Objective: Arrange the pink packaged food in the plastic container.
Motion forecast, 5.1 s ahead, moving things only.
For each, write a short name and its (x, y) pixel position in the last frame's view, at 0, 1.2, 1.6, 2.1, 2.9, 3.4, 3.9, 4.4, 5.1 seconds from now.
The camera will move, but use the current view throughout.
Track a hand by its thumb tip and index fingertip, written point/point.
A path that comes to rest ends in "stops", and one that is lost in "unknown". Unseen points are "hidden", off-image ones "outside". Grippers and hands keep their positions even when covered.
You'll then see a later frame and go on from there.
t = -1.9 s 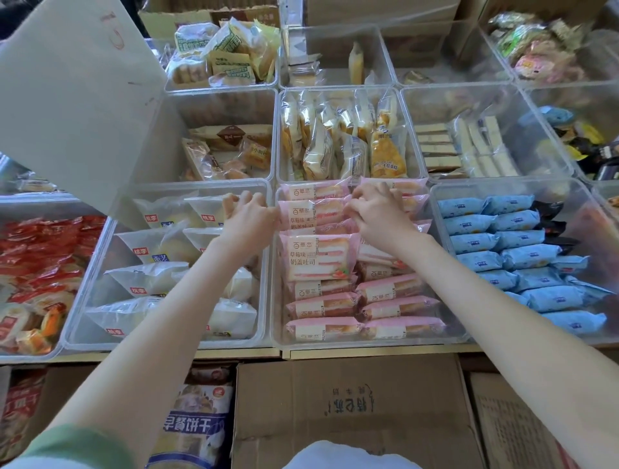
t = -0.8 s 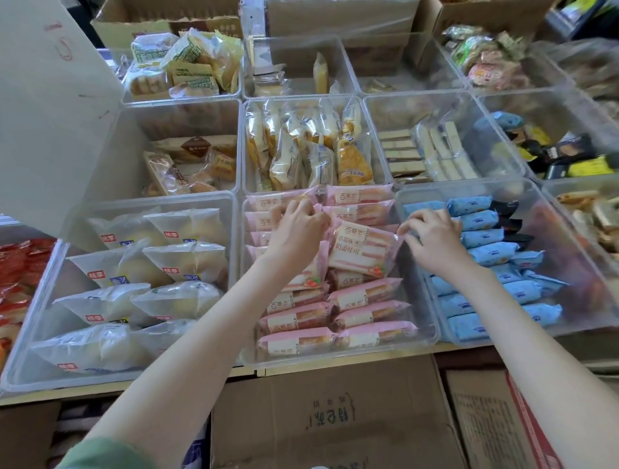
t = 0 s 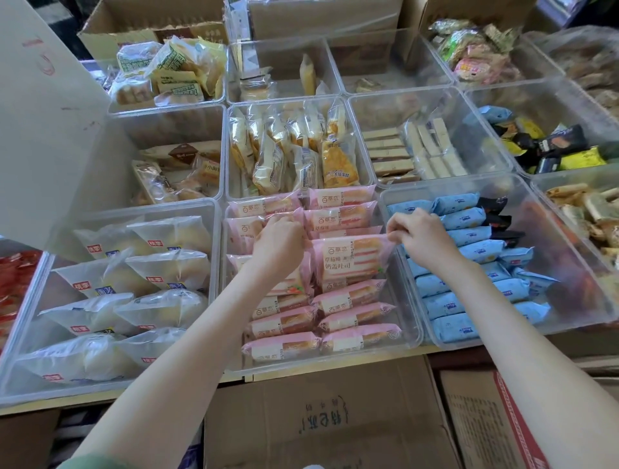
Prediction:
pink toast packet: (352, 258) (349, 253) (349, 253) (349, 253) (349, 253) (351, 256) (350, 257) (352, 245) (352, 262)
left hand: (296, 235)/(300, 241) (296, 225)/(292, 228) (245, 234)/(246, 231) (219, 238)/(225, 237) (228, 234)/(239, 203) (304, 224)/(307, 221) (317, 232)/(316, 231) (302, 223)/(308, 228) (306, 232)/(308, 229)
right hand: (390, 232)/(388, 234) (380, 217)/(383, 217) (368, 203)/(365, 201) (300, 246)/(290, 222) (378, 223)/(378, 220) (381, 231)/(380, 231) (378, 224)/(376, 216) (387, 216)/(388, 220) (387, 238)/(383, 235)

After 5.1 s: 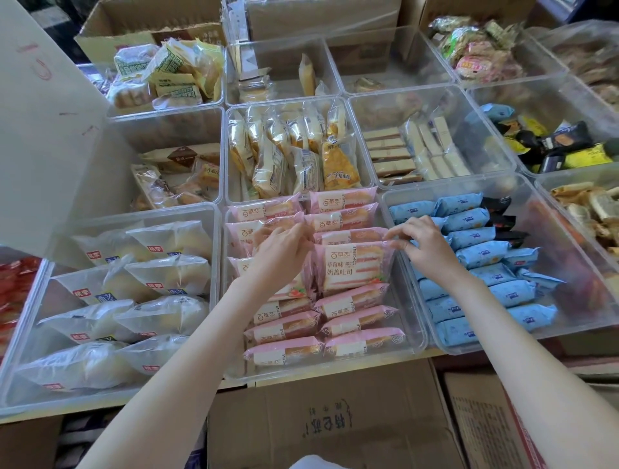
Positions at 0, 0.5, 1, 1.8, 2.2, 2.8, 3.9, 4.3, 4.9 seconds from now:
left hand: (307, 237)/(309, 233) (224, 252)/(234, 246) (239, 239)/(246, 239) (217, 251)/(218, 255) (230, 259)/(226, 259) (223, 251)/(229, 239) (318, 228)/(313, 226) (308, 230)/(311, 221) (321, 253)/(320, 234)
right hand: (390, 242)/(385, 238) (335, 235)/(329, 232) (298, 238)/(299, 240) (304, 230)/(307, 230) (297, 259)/(302, 247) (315, 251)/(318, 243) (381, 222)/(382, 219) (382, 222)/(388, 219) (371, 278)/(382, 236)

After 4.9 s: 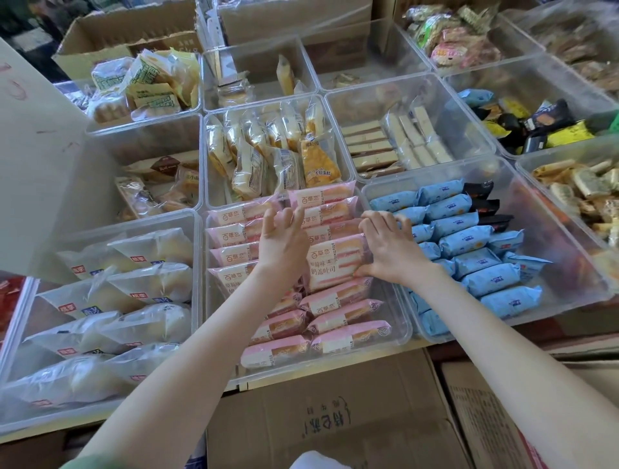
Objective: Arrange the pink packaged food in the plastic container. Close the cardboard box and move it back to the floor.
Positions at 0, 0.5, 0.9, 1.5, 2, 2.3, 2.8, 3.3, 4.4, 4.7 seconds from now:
cardboard box with red lettering: (527, 416) (527, 416) (527, 416) (527, 416) (527, 416) (527, 416) (527, 416) (527, 416) outside outside
left hand: (302, 251)/(300, 232) (323, 278)/(335, 234) (304, 236)/(310, 214) (276, 249)/(289, 240) (305, 264)/(295, 223) (293, 274)/(278, 230) (395, 336)/(359, 254) outside outside outside
right hand: (356, 272)/(363, 229) (349, 270)/(343, 223) (336, 264)/(325, 212) (332, 288)/(323, 228) (320, 277)/(318, 222) (325, 291)/(327, 235) (393, 325)/(408, 254) outside outside outside

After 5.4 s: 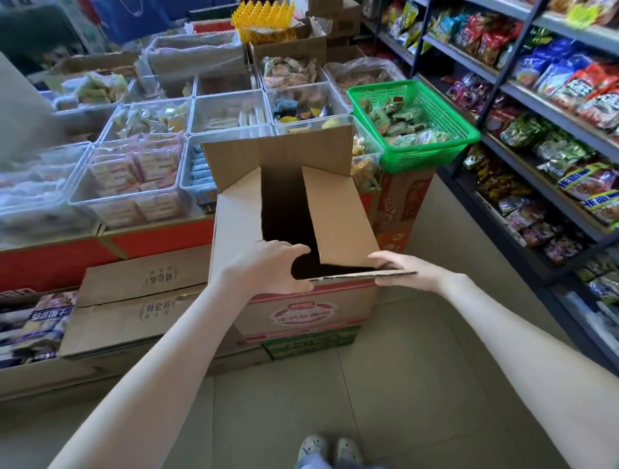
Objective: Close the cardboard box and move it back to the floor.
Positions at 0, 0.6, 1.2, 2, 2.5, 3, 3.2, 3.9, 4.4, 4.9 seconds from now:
cardboard box with red lettering: (292, 227) (291, 223) (291, 232) (298, 241) (301, 241) (302, 242) (299, 240) (270, 255) (100, 365) outside
left hand: (317, 280)/(314, 236) (286, 246)/(283, 203) (302, 229)/(291, 202) (294, 168)/(283, 156) (282, 221)/(275, 206) (259, 226)/(239, 210) (260, 224)/(238, 209) (197, 257)/(176, 239) outside outside
right hand: (372, 281)/(365, 257) (363, 248)/(357, 242) (353, 231)/(367, 195) (339, 223)/(318, 169) (336, 224)/(332, 191) (333, 221)/(334, 200) (333, 220)/(334, 200) (313, 242)/(313, 215) (100, 329)/(87, 297) outside

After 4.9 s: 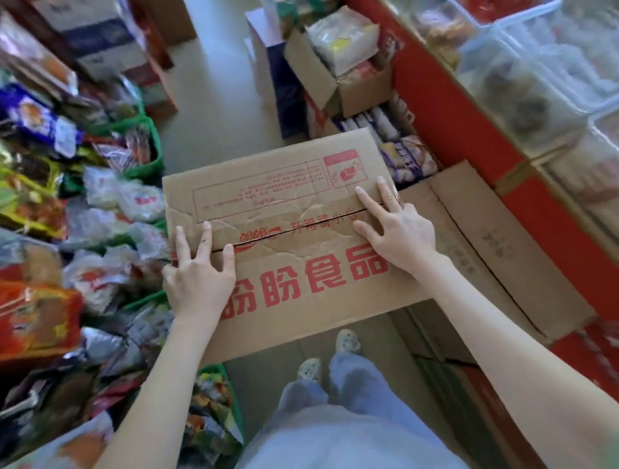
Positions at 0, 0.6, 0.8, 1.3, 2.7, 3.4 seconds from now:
cardboard box with red lettering: (292, 232) (224, 164) (208, 122) (176, 12) outside outside
left hand: (229, 246)/(202, 220) (202, 183)/(157, 170) (184, 139)/(145, 126) (156, 26)/(127, 11) outside outside
right hand: (356, 221)/(359, 183) (268, 156)/(268, 125) (248, 115)/(249, 88) (209, 12)/outside outside outside

